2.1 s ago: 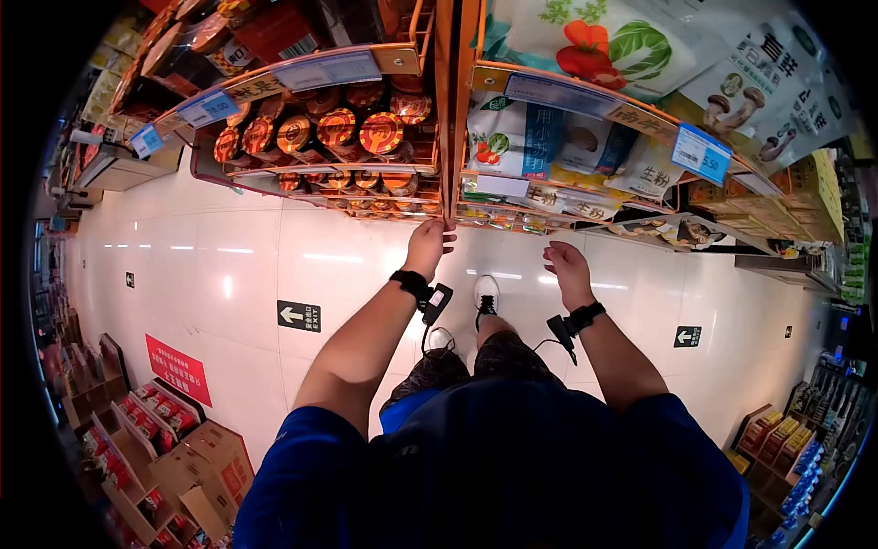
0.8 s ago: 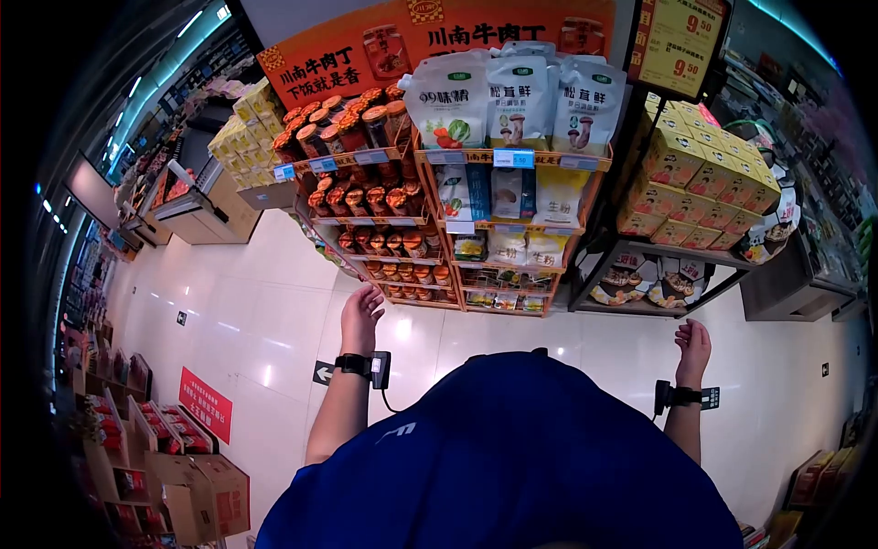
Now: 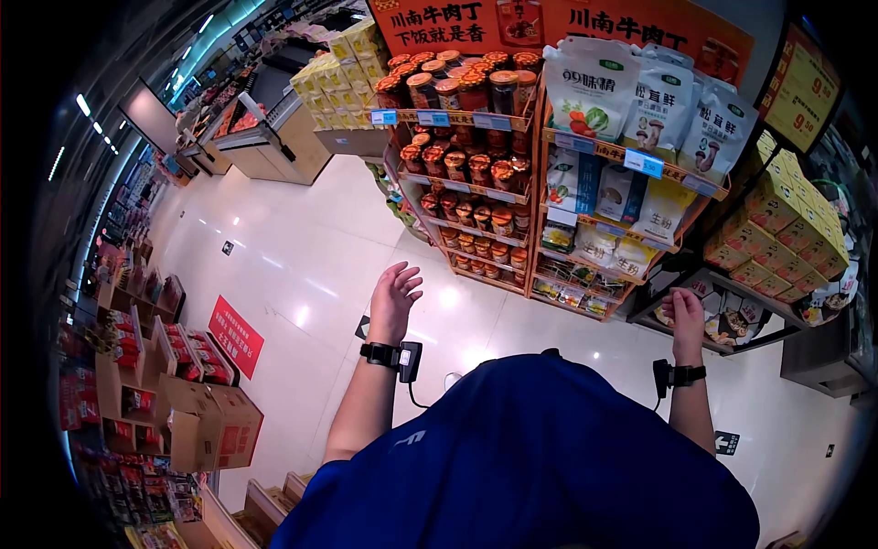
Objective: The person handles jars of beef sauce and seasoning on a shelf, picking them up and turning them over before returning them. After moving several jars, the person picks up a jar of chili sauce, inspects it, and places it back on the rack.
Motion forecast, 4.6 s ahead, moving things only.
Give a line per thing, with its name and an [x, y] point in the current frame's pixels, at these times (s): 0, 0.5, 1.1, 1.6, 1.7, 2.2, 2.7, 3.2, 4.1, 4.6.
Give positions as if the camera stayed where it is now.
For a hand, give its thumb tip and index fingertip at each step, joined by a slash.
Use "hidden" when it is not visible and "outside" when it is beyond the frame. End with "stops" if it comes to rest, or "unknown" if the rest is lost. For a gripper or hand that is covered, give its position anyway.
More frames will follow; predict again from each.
twin pack of orange-lidded sauce jars: [514, 89] [514, 89] [514, 89] [514, 89] [514, 89] [520, 92] [504, 69] [515, 82] [477, 39] [462, 49]
red sauce jar with checkered lid: hidden [523, 63] [523, 63] [523, 63] [523, 63] [523, 63] [523, 63] [523, 63] [523, 63] [509, 104]
left hand: [391, 267]/[406, 260] [353, 202]/[368, 197] [409, 120]/[421, 112] [437, 63]/[447, 54] [441, 61]/[452, 53] [459, 64]/[466, 56] [470, 52]/[479, 38] [490, 78]/[495, 64] [455, 33]/[458, 24] [441, 44]/[444, 35]
right hand: [678, 289]/[671, 287] [563, 230]/[557, 229] [530, 113]/[530, 104] [503, 80]/[523, 70] [498, 82]/[527, 72] [502, 89]/[523, 70] [498, 58]/[521, 32] [506, 68]/[534, 59] [512, 58]/[526, 50] [514, 107]/[503, 79]

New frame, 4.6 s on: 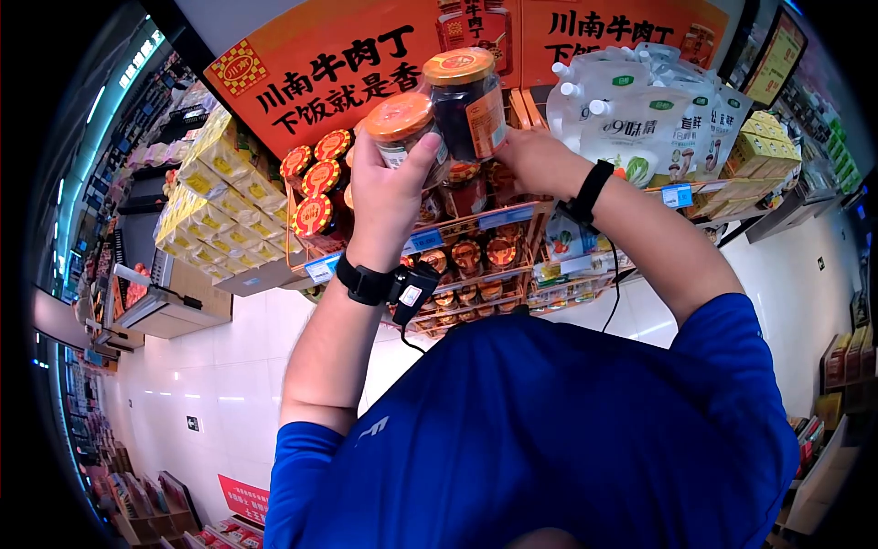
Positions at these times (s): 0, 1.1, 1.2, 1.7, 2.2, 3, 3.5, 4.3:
twin pack of orange-lidded sauce jars: [439, 121] [410, 140] [407, 139] [415, 139] [466, 138] [533, 147] [512, 155] [511, 152]
red sauce jar with checkered lid: [499, 174] [489, 127] [486, 126] [488, 116] [490, 113] [493, 106] stops
left hand: [434, 131]/[407, 104] [400, 145]/[378, 121] [398, 146]/[377, 124] [407, 148]/[384, 122] [454, 145]/[433, 117] [540, 194]/[513, 138] [498, 195]/[489, 164] [494, 183]/[482, 130]
right hand: [514, 179]/[481, 141] [489, 126]/[486, 101] [485, 119]/[483, 101] [487, 106]/[485, 88] [536, 106]/[507, 112] [519, 107]/[535, 90] [488, 132]/[511, 99] [487, 134]/[514, 100]

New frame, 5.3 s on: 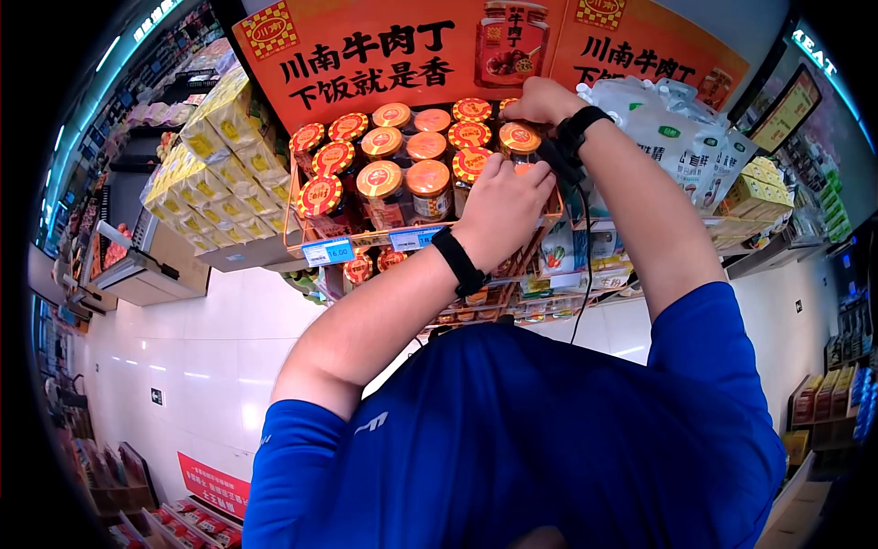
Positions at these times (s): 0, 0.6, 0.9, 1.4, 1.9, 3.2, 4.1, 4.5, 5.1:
double-pepper sauce jar with checkered lid: [472, 172] [472, 172] [477, 176] [485, 183] [509, 157] [467, 187] [489, 185] [481, 186] [481, 186]
left hand: [535, 194]/[547, 173] [528, 199]/[540, 176] [514, 190]/[519, 164] [500, 187]/[463, 151] [514, 139]/[488, 113] [473, 171]/[478, 130] [500, 195]/[492, 146] [490, 181]/[474, 135] [493, 143]/[453, 140]
right hand: [500, 114]/[529, 110] [500, 88]/[526, 91] [542, 105]/[533, 106] [531, 139]/[520, 131] [517, 155]/[496, 129] [488, 207]/[478, 162] [540, 184]/[551, 138] [540, 185]/[550, 145] [551, 181]/[562, 146]

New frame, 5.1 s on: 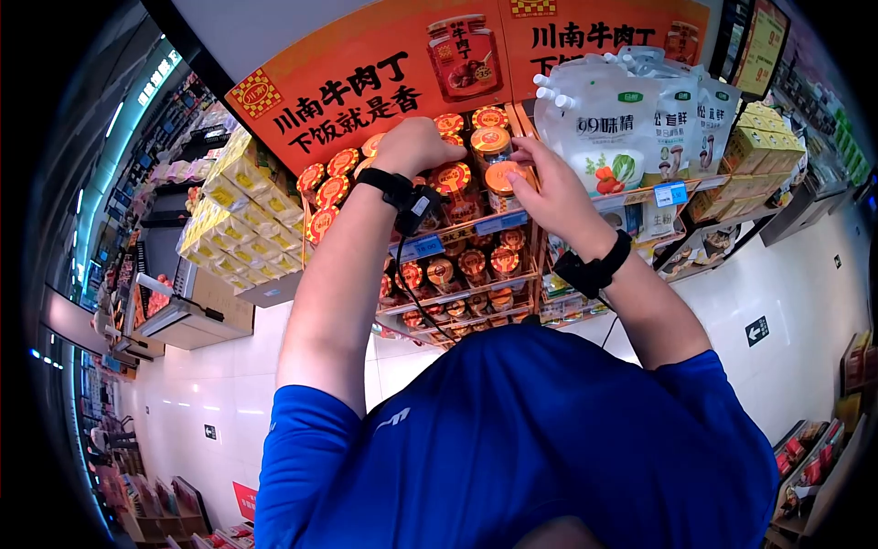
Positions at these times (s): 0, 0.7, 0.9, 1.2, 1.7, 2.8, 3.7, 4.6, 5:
double-pepper sauce jar with checkered lid: [450, 147] [465, 154] [475, 162] [473, 192] [455, 160] [462, 154] [437, 113] [448, 143] [449, 154]
left hand: [462, 150]/[427, 156] [473, 120]/[444, 105] [455, 148]/[464, 132] [465, 198]/[474, 155] [485, 172]/[442, 135] [464, 170]/[441, 135] [449, 126]/[423, 76] [457, 156]/[444, 115] [466, 139]/[442, 104]
right hand: [514, 173]/[518, 138] [468, 166]/[456, 130] [494, 154]/[464, 138] [501, 173]/[456, 163] [461, 205]/[458, 158] [464, 197]/[487, 125] [440, 154]/[454, 93] [524, 156]/[529, 128] [526, 160]/[529, 133]

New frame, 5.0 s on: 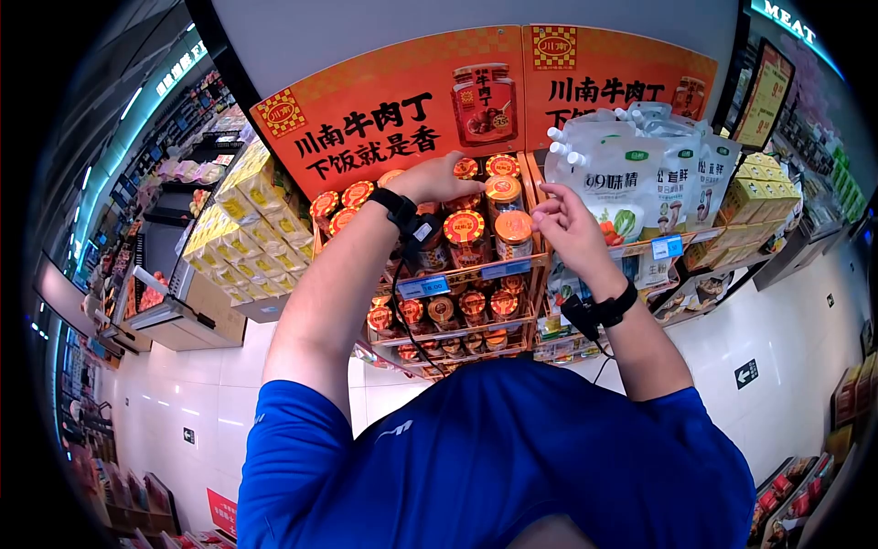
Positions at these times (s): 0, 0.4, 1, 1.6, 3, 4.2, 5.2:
double-pepper sauce jar with checkered lid: [466, 169] [465, 169] [449, 130] [499, 206] [469, 232] [457, 147] [468, 167]
left hand: [480, 186]/[459, 148] [480, 174]/[453, 155] [454, 123]/[440, 91] [486, 213]/[478, 181] [446, 246]/[457, 161] [467, 154]/[456, 115] [475, 181]/[467, 150]
right hand: [536, 213]/[540, 186] [539, 219]/[540, 194] [536, 210]/[538, 184] [501, 226]/[499, 189] [511, 210]/[471, 218] [592, 253]/[559, 272] [572, 277]/[551, 291]

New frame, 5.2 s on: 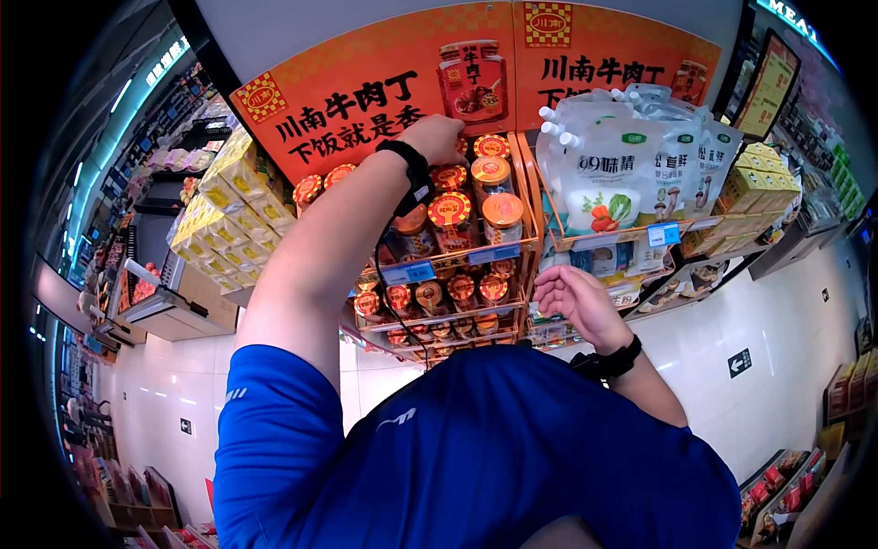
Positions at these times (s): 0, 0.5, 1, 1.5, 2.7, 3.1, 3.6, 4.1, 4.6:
wide chili oil jar with red label: [319, 248] [319, 248] [319, 248] [319, 248] [325, 250] [279, 235] [279, 226] [268, 240] [296, 239]
left hand: [463, 162]/[455, 130] [455, 136]/[441, 114] [363, 247]/[335, 215] [340, 258]/[296, 224] [331, 268]/[320, 241] [282, 257]/[268, 224] [276, 252]/[267, 220] [259, 246]/[274, 211] [280, 243]/[290, 211]
right hand: [564, 264]/[541, 278] [555, 268]/[538, 279] [462, 262]/[455, 260] [387, 248]/[378, 222] [334, 281]/[346, 240] [292, 261]/[300, 219] [277, 256]/[295, 220] [289, 245]/[297, 218] [293, 263]/[314, 224]

